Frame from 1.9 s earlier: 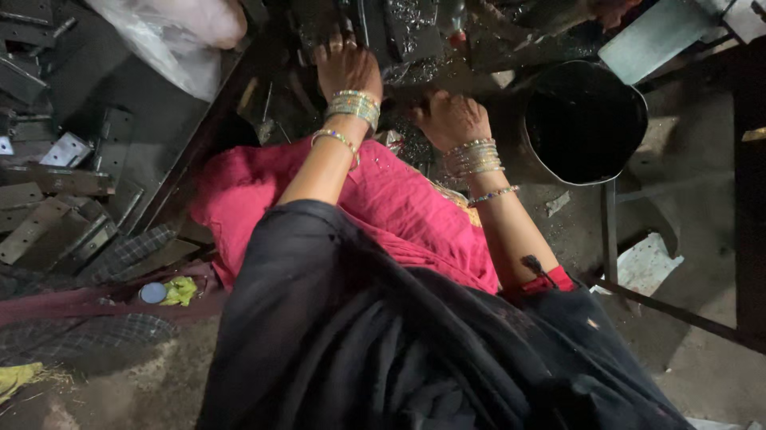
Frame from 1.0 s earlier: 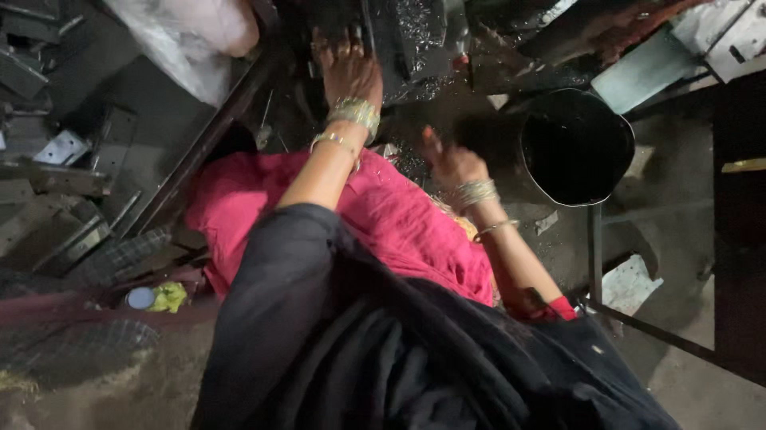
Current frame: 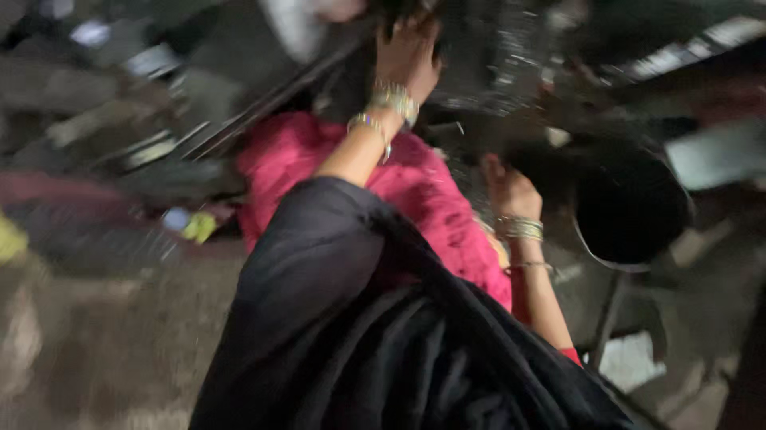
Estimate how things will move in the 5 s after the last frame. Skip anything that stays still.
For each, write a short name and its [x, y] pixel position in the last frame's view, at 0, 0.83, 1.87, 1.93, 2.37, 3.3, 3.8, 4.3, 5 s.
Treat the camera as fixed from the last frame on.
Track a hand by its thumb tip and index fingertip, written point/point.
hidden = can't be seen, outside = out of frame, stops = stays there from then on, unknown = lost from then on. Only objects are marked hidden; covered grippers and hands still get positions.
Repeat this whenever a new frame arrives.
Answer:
metal machine lever with tube handle: [488, 161] [487, 167] [478, 167] [482, 165] [490, 108] [498, 128] [501, 122] [494, 161] [542, 116]
steel hinge: hidden hidden [442, 56] [455, 59] [455, 28] [461, 13] outside outside [480, 14]
right hand: [487, 171]/[494, 181] [487, 173]/[501, 177] [471, 172]/[485, 179] [472, 170]/[487, 176] [494, 119]/[505, 154] [500, 144]/[509, 162] [502, 134]/[511, 161] [490, 163]/[501, 166] [567, 88]/[554, 104]

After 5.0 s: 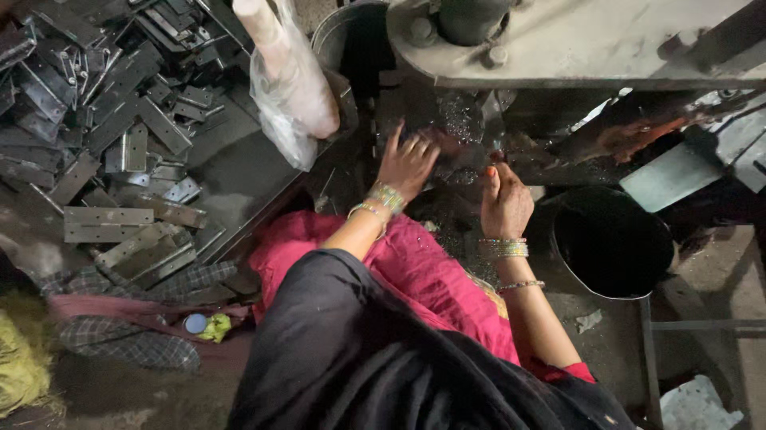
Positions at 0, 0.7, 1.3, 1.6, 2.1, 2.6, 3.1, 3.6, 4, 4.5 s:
metal machine lever with tube handle: [479, 189] [466, 188] [464, 197] [459, 223] [466, 213] [478, 228] [486, 206] stops
steel hinge: [421, 129] [414, 140] [414, 131] [415, 129] [416, 109] [393, 112] hidden hidden hidden hidden
left hand: [431, 167]/[434, 143] [437, 176]/[425, 161] [427, 165]/[420, 150] [420, 160]/[419, 143] [430, 131]/[424, 109] [415, 144]/[413, 131] [208, 276]/[190, 261] [199, 250]/[182, 230] [191, 214]/[188, 204] [242, 196]/[245, 179]
right hand: [491, 166]/[491, 178] [471, 175]/[488, 199] [472, 217]/[488, 218] [462, 223]/[474, 237] [472, 230]/[474, 214] [465, 233]/[480, 230] [406, 212]/[427, 205] [410, 230]/[433, 222] [448, 205]/[473, 191] unknown

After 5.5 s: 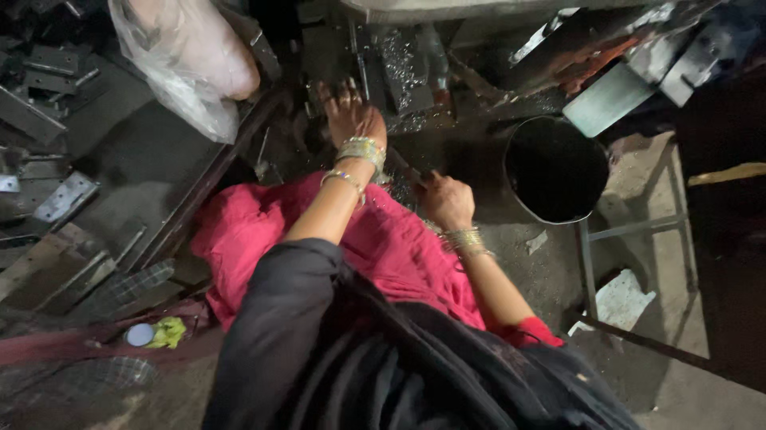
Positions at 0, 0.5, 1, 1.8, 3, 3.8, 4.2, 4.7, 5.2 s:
metal machine lever with tube handle: [410, 174] [412, 182] [420, 181] [408, 157] [418, 154] [422, 155] [413, 142] [415, 181] [406, 177]
steel hinge: [352, 79] [350, 91] [349, 79] [349, 69] [380, 100] [354, 95] [348, 82] [348, 85] [342, 85]
left hand: [374, 110]/[362, 100] [367, 124]/[361, 105] [366, 112]/[357, 97] [360, 100]/[356, 92] [376, 126]/[375, 106] [379, 121]/[371, 105] [364, 121]/[360, 110] stops
right hand: [413, 189]/[429, 186] [408, 194]/[419, 194] [419, 192]/[432, 191] [415, 176]/[439, 181] [423, 117]/[439, 116] [429, 111]/[444, 126] [422, 123]/[436, 131] [408, 187]/[428, 190] [409, 182]/[426, 191]

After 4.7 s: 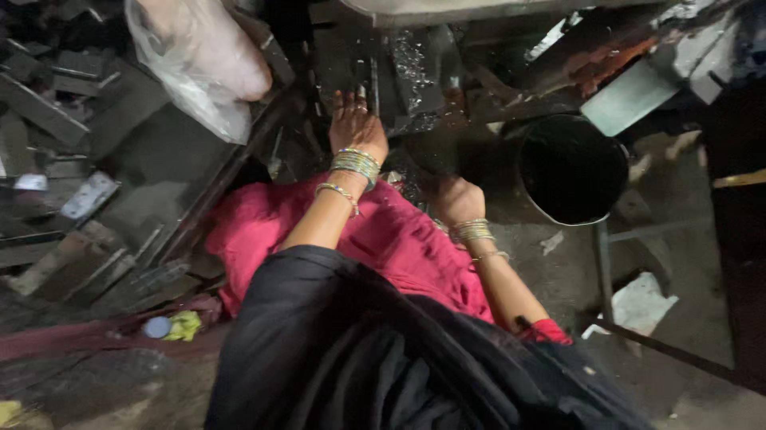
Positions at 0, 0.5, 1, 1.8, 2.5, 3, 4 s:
metal machine lever with tube handle: [429, 182] [419, 177] [421, 171] [400, 139] stops
steel hinge: [363, 86] [356, 86] [358, 64] [350, 86] [351, 83] stops
left hand: [374, 124]/[366, 103] [372, 120]/[367, 99] [379, 99]/[369, 82] [372, 126]/[351, 106] [355, 118]/[345, 102] [365, 114]/[354, 93] [364, 111]/[354, 98]
right hand: [421, 188]/[442, 190] [422, 182]/[439, 191] [427, 177]/[431, 165] [398, 132]/[413, 142] [396, 126]/[412, 140] [397, 128]/[412, 140] [404, 125]/[420, 138]

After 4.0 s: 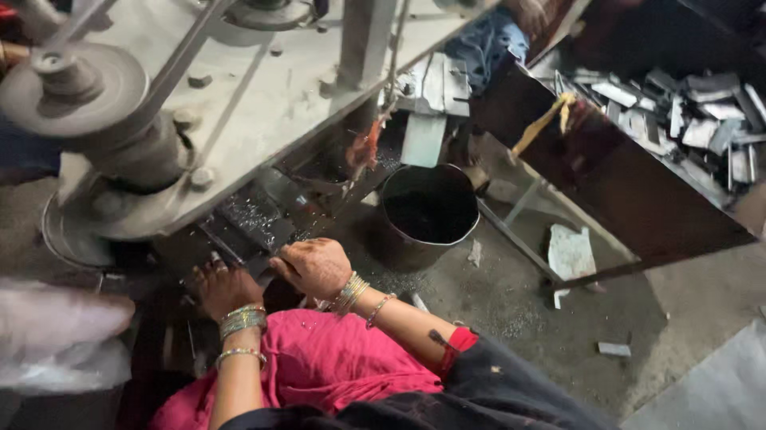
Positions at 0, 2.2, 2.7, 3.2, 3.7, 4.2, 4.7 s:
metal machine lever with tube handle: [273, 272] hidden hidden [270, 272] [291, 275] [254, 284] [261, 268]
steel hinge: [219, 248] hidden hidden [201, 249] [210, 252] [203, 257] [211, 255]
left hand: [246, 265]/[232, 260] [221, 247]/[217, 248] [210, 248]/[205, 250] [229, 266]/[216, 256] [236, 261]/[221, 255] [236, 277]/[214, 271] [229, 271]/[227, 275]

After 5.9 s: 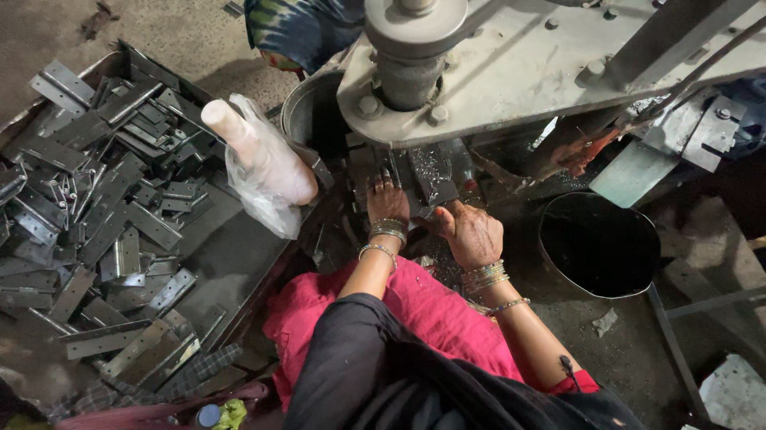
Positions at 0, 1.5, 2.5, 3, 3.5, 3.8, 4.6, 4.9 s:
metal machine lever with tube handle: [429, 225] [432, 224] [434, 231] [430, 233] [429, 232] [438, 241] [439, 237] [451, 264]
steel hinge: [385, 171] [387, 167] [387, 189] [387, 190] [385, 179] [386, 179] [390, 178] [393, 174]
left hand: [400, 190]/[394, 181] [400, 185]/[394, 177] [393, 203]/[389, 198] [387, 211]/[381, 216] [388, 197]/[385, 196] [390, 187]/[386, 195] [397, 195]/[392, 190] [400, 193]/[395, 185]
right hand: [437, 210]/[455, 216] [440, 208]/[456, 215] [442, 236]/[453, 236] [442, 236]/[452, 234] [440, 237]/[450, 235] [452, 249]/[456, 252] [443, 250]/[453, 246] [459, 277]/[470, 274]

